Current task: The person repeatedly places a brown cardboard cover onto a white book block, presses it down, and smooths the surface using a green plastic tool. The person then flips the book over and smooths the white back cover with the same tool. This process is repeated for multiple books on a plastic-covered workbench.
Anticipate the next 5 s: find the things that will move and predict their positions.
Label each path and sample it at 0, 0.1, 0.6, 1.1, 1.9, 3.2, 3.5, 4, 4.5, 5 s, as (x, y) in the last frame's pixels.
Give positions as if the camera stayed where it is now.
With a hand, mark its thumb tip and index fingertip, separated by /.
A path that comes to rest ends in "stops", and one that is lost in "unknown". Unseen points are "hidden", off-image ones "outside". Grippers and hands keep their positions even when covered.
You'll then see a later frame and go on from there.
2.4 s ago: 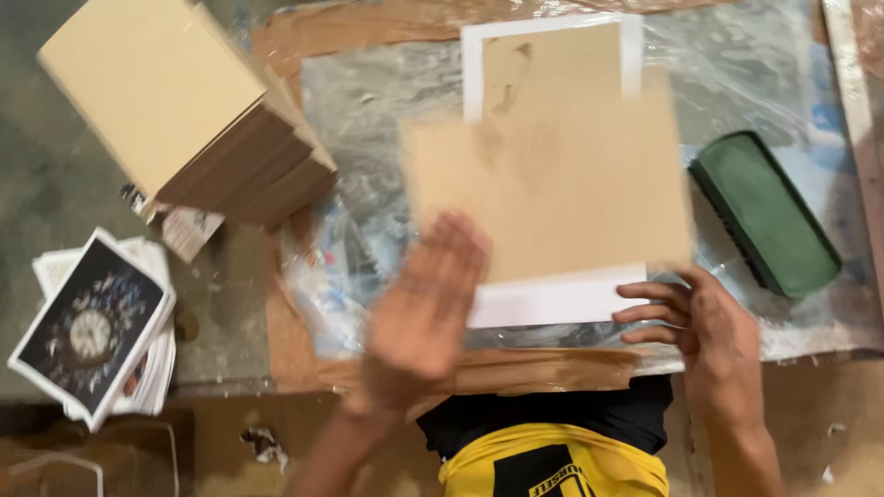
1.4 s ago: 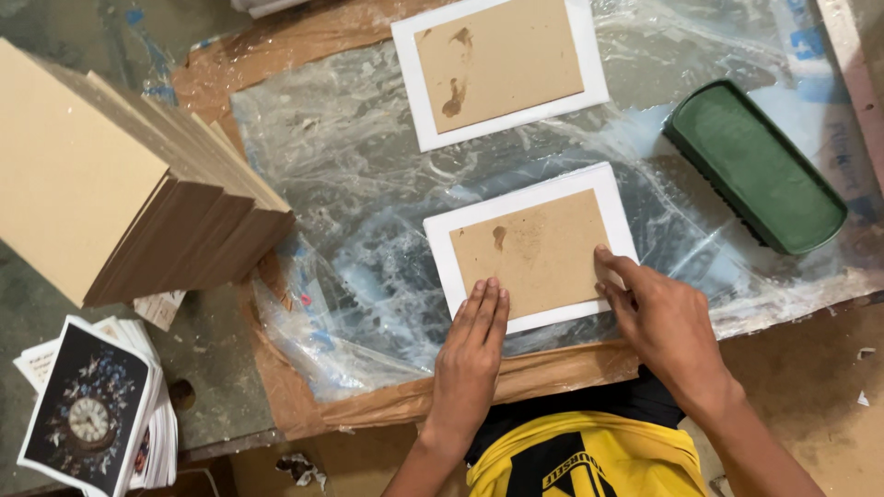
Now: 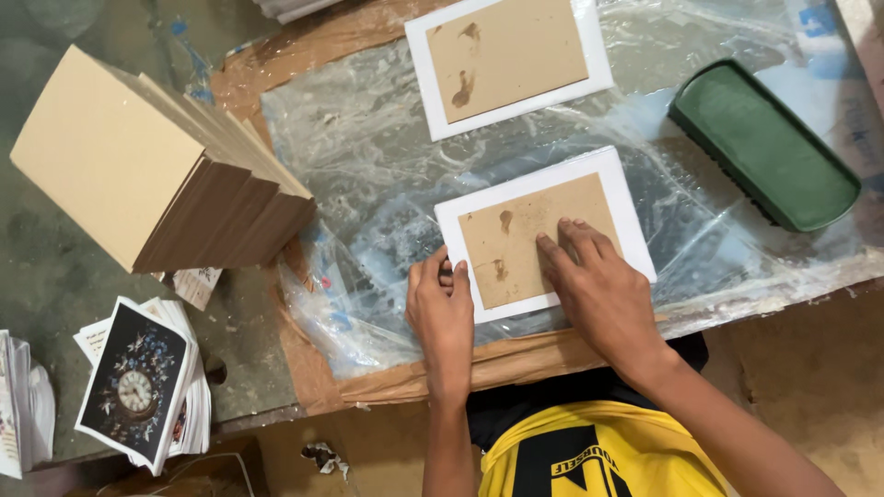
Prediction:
green plastic brush: (765, 145) (765, 145) (765, 145) (765, 145) (765, 145) (765, 145) (765, 145) (765, 145) (765, 138) (841, 152)
brown cardboard cover: (539, 240) (541, 240) (542, 241) (542, 240) (540, 238) (543, 241) (518, 247) (498, 42) stops
white paper sheet: (544, 236) (547, 236) (545, 237) (547, 236) (545, 233) (546, 238) (521, 251) (502, 45) stops
left hand: (460, 265)/(446, 247) (460, 270)/(449, 247) (453, 261)/(443, 251) (462, 272)/(448, 248) (447, 252)/(443, 260) (498, 276)/(455, 219) (480, 282)/(435, 229) (455, 71)/(411, 11) (472, 259)/(454, 190) (470, 300)/(460, 221)
right hand: (554, 274)/(543, 236) (554, 275)/(544, 237) (554, 273)/(544, 236) (552, 272)/(546, 239) (549, 269)/(543, 236) (547, 280)/(543, 237) (608, 277)/(600, 244) (722, 284)/(723, 249) (755, 212)/(788, 135) (753, 190)/(874, 124)

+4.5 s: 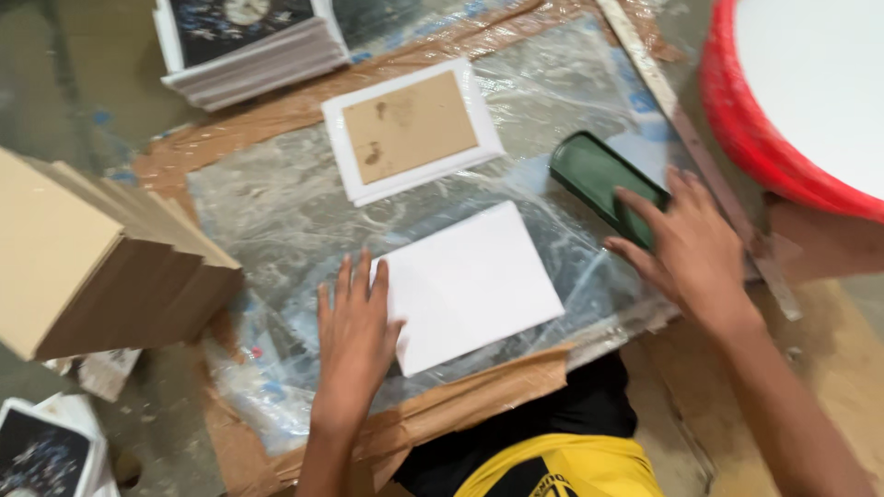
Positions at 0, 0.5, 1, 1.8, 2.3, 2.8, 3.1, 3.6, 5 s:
green plastic brush: (610, 188) (663, 194) (591, 199) (376, 318) (610, 197) (631, 207) stops
brown cardboard cover: hidden hidden hidden hidden outside (211, 197) (452, 288) (456, 279) (460, 291)
left hand: (399, 316)/(374, 253) (403, 358)/(384, 283) (405, 354)/(383, 279) (611, 372)/(596, 322) (102, 277)/outside (223, 325)/(208, 291) (421, 355)/(422, 317) (426, 362)/(434, 316) (404, 325)/(384, 311)
right hand: (614, 242)/(619, 183) (612, 227)/(674, 173) (562, 259)/(580, 186) (379, 372)/(383, 286) (578, 243)/(597, 197) (539, 297)/(527, 265) (525, 283)/(517, 250) (528, 288)/(510, 251) (464, 340)/(451, 287)

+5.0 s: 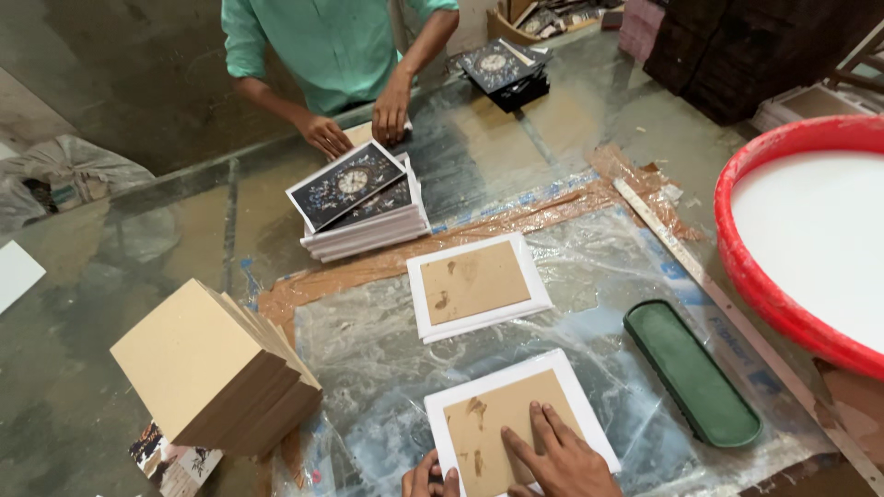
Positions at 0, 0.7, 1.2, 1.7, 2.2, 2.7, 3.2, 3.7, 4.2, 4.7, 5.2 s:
brown cardboard cover: (514, 431) (519, 470) (512, 429) (508, 419) (506, 421) (506, 421) (506, 421) (507, 412) stops
white paper sheet: (518, 428) (521, 467) (513, 429) (509, 418) (507, 420) (507, 420) (506, 420) (511, 410) stops
left hand: (451, 464)/(434, 445) (467, 477)/(443, 453) (475, 481)/(452, 446) (476, 477)/(457, 444) (474, 474)/(456, 441) (471, 471)/(460, 444) (472, 471)/(462, 444) (444, 455)/(429, 428) (439, 455)/(430, 430) (443, 457)/(433, 430) (446, 405)/(423, 383)
right hand: (514, 486)/(505, 426) (552, 483)/(543, 441) (567, 458)/(568, 411) (569, 448)/(569, 406) (568, 447)/(566, 406) (567, 444)/(564, 406) (567, 447)/(562, 408) (502, 454)/(489, 410) stops

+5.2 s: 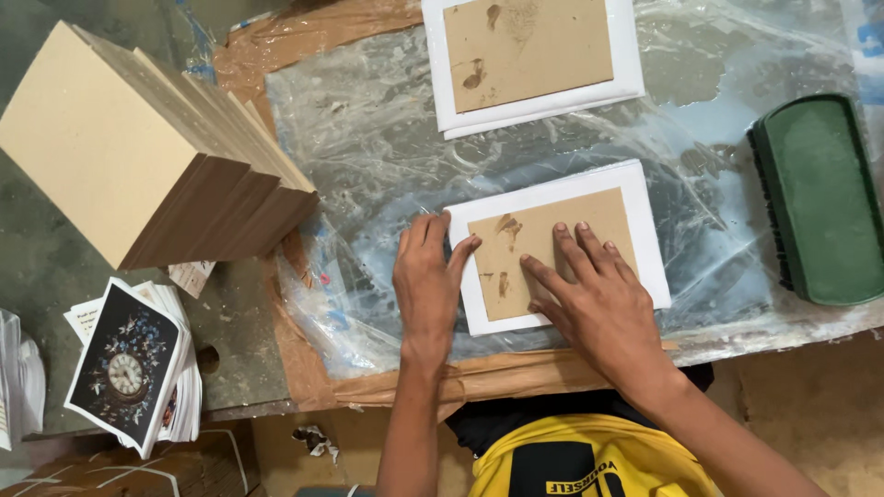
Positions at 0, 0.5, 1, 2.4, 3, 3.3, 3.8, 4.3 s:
green plastic brush: (820, 199) (820, 199) (820, 199) (820, 199) (817, 206) (525, 226) (576, 250) (830, 250)
brown cardboard cover: (552, 254) (566, 257) (574, 270) (531, 42) (523, 64) stops
white paper sheet: (555, 248) (571, 252) (580, 266) (536, 46) (524, 69) stops
left hand: (478, 240)/(448, 212) (481, 238)/(460, 230) (480, 242)/(450, 214) (471, 92)/(438, 29) (479, 312)/(475, 238) (481, 321)/(473, 247) (683, 391)/(690, 334) (479, 398)/(480, 340)
right hand: (536, 306)/(527, 256) (538, 305)/(532, 256) (538, 310)/(532, 261) (721, 336)/(730, 297) (775, 264)/(832, 215) (533, 297)/(548, 211) (537, 302)/(577, 215) (785, 284)/(881, 233)

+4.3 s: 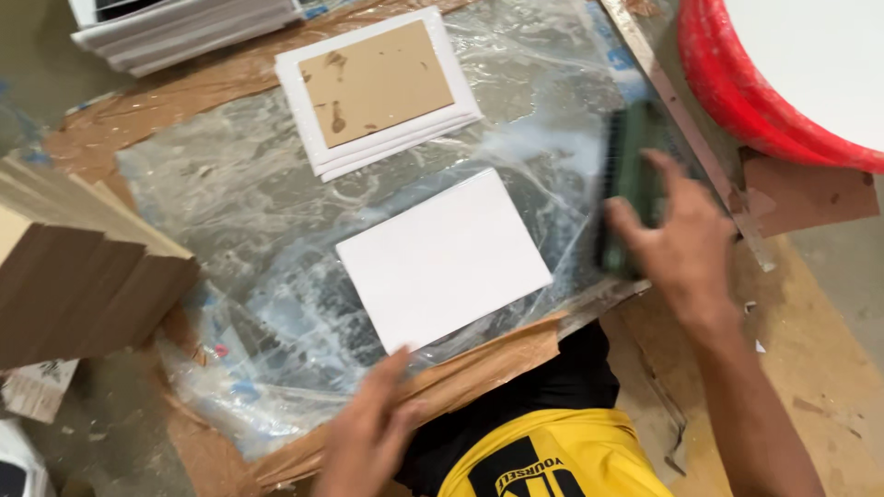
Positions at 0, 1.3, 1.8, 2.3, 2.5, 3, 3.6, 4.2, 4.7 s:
green plastic brush: (630, 186) (634, 145) (622, 145) stops
brown cardboard cover: hidden hidden hidden hidden (442, 238) (440, 265) (443, 261) (443, 258) (451, 261)
right hand: (612, 211)/(648, 159) (635, 201)/(659, 173) (679, 245)/(681, 224) (578, 295)/(565, 275) (567, 272)/(524, 278) (508, 276)/(503, 238) (507, 275)/(497, 240) (453, 282)/(435, 242) (449, 311)/(430, 262)

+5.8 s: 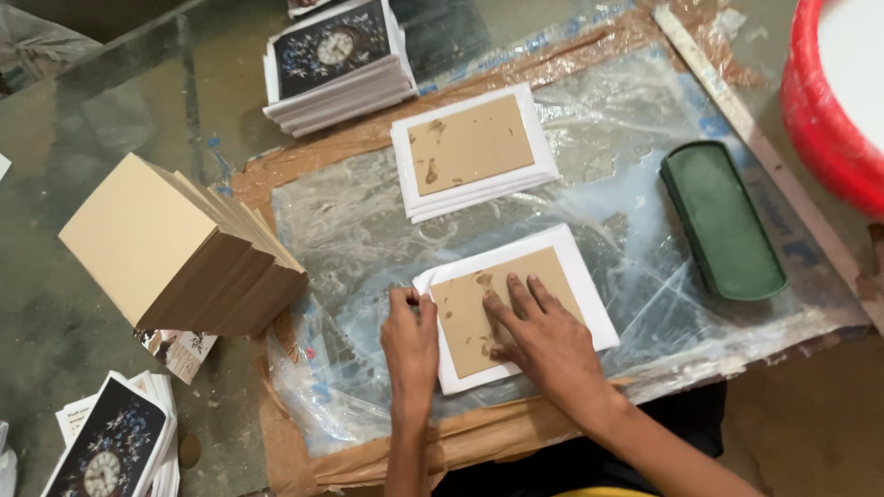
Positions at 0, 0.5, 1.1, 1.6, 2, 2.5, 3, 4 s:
green plastic brush: (724, 221) (724, 221) (724, 221) (484, 293) (582, 262) (608, 224) (670, 228) (670, 228)
brown cardboard cover: (507, 311) (493, 256) (455, 147) stops
white paper sheet: (514, 308) (495, 259) (458, 148) stops
brown cardboard cover: hidden hidden hidden hidden hidden (136, 238) (112, 198) (500, 306)
left hand: (427, 297)/(416, 296) (456, 296)/(415, 249) (414, 230)/(373, 184) (456, 359)/(439, 292) (646, 384)/(625, 332) (362, 361)/(339, 315) (196, 191)/(124, 234) (459, 387)/(479, 341)
right hand: (495, 351)/(489, 297) (551, 334)/(549, 298) (682, 284)/(710, 236) (483, 338)/(478, 264) (556, 309)/(593, 231) (607, 281)/(624, 226) (589, 328)/(590, 290) (581, 324)/(560, 284)

